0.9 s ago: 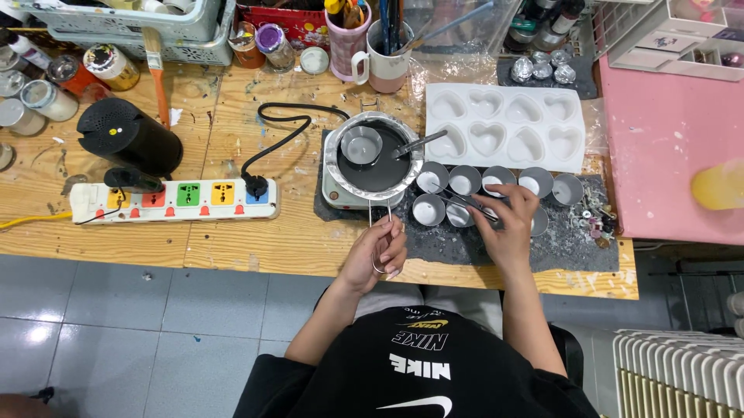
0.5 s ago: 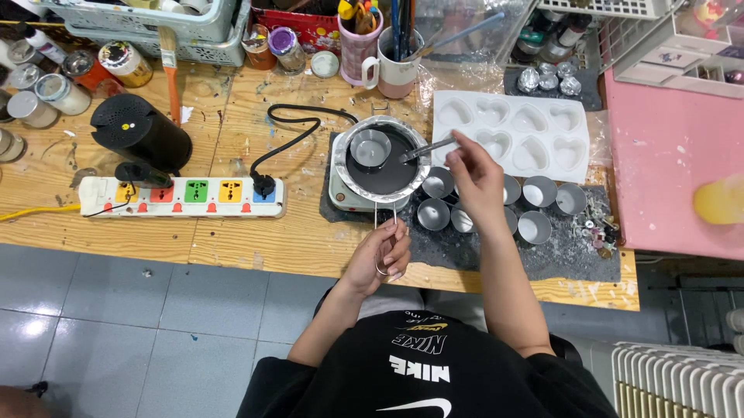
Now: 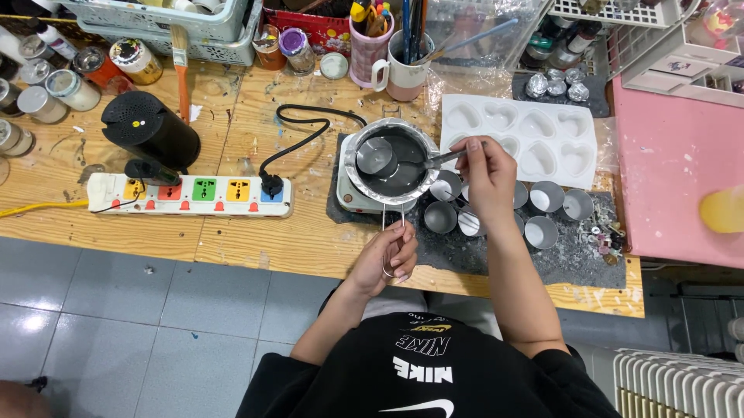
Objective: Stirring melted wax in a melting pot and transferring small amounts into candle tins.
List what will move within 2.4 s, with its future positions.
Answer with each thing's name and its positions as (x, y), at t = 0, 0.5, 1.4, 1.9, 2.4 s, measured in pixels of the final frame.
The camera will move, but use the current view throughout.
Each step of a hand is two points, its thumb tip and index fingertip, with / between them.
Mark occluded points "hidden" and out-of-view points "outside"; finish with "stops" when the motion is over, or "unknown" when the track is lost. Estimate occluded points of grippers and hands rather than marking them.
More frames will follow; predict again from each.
metal spoon: (439, 159) (444, 152) (417, 170) (407, 162) (412, 172)
right hand: (472, 142)/(456, 149) (506, 125)/(484, 136) (429, 174)/(429, 171) (422, 174)/(421, 169) (424, 186)/(423, 179)

